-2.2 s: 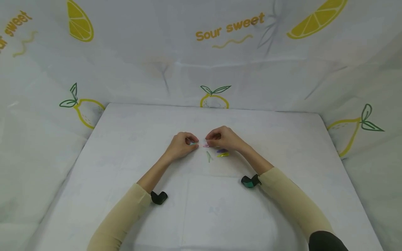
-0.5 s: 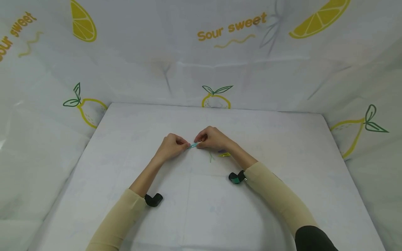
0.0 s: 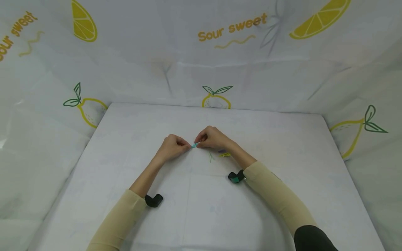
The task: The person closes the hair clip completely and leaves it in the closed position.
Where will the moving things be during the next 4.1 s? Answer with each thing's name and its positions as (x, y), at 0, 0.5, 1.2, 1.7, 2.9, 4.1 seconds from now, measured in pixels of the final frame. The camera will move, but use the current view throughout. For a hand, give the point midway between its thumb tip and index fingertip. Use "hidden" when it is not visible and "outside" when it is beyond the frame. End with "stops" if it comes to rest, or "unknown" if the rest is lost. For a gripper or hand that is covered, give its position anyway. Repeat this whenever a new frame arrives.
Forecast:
light blue snap hair clip: (194, 146) (194, 146) (194, 147) (194, 143) (204, 139) (209, 136)
left hand: (194, 148) (194, 148) (194, 150) (194, 145) (205, 141) (209, 140)
right hand: (201, 145) (201, 146) (201, 146) (201, 143) (213, 141) (217, 139)

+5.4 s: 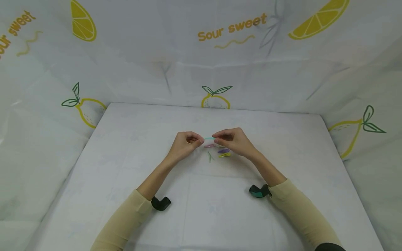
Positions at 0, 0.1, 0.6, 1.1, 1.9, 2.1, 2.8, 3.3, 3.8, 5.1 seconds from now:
light blue snap hair clip: (209, 139) (209, 139) (210, 143) (210, 146) (209, 149) (209, 149) (210, 152) (210, 152) (210, 152) hidden
left hand: (208, 143) (208, 143) (208, 146) (208, 149) (208, 151) (208, 151) (208, 154) (209, 154) (210, 154) (213, 164)
right hand: (219, 140) (219, 140) (220, 145) (220, 148) (218, 149) (219, 150) (220, 153) (219, 153) (218, 154) (214, 156)

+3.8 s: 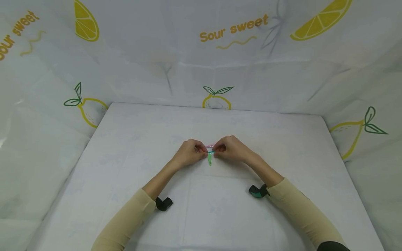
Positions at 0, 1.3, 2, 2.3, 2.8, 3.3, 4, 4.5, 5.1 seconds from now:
green snap hair clip: (210, 160) (210, 158) (210, 157) (210, 157) (210, 156) (209, 154) (210, 149) stops
left hand: (211, 155) (214, 164) (215, 165) (214, 164) (212, 163) (210, 159) (209, 154) (211, 151) (212, 150)

